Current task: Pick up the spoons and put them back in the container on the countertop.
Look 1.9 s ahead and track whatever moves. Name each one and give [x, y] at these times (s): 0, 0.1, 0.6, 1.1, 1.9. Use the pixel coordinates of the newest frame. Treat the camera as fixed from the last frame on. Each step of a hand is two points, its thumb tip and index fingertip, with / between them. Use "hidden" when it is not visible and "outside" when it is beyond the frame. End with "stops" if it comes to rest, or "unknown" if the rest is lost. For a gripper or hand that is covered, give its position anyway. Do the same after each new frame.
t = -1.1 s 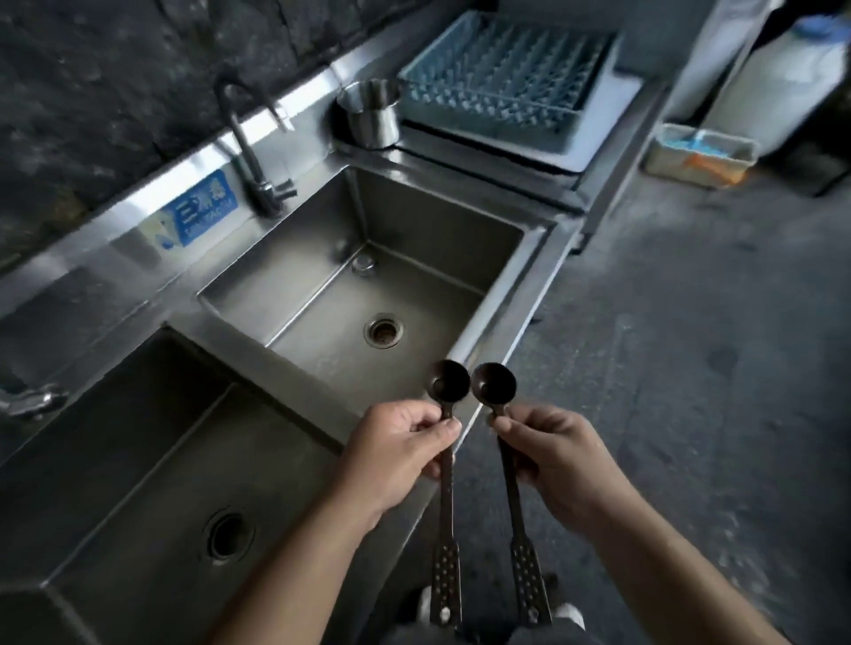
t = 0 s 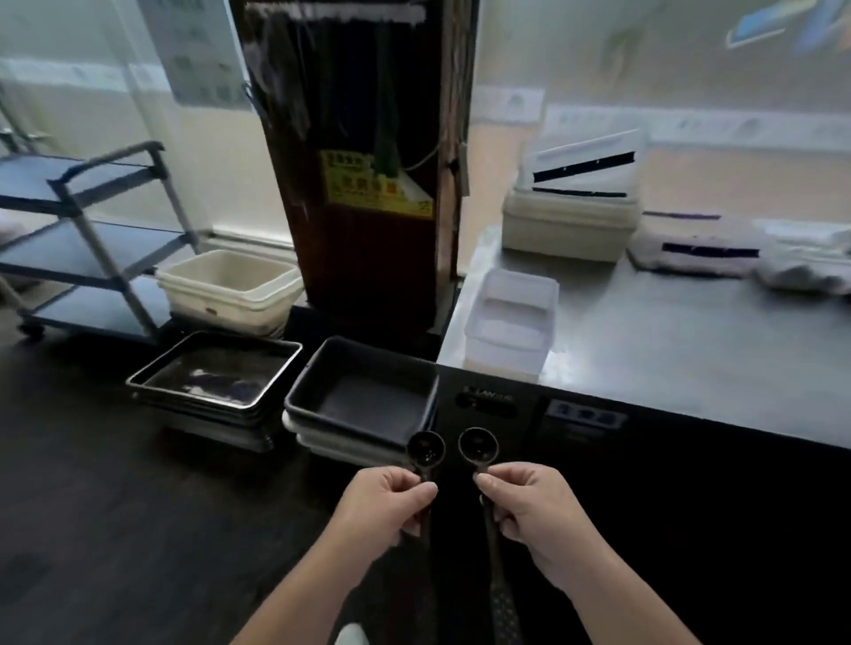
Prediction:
dark long-handled measuring spoon: [427, 539] [452, 490] [476, 329] [504, 310] [503, 325]
dark long-handled measuring spoon: [492, 539] [510, 495] [516, 332] [526, 310] [520, 334]
left hand: [437, 488]/[435, 499] [465, 447]/[461, 455] [490, 308]/[488, 311] [506, 297]/[514, 297] [502, 316]/[504, 314]
right hand: [471, 478]/[469, 483] [492, 442]/[489, 448] [516, 306]/[516, 308] [528, 295]/[527, 295] [529, 325]/[525, 322]

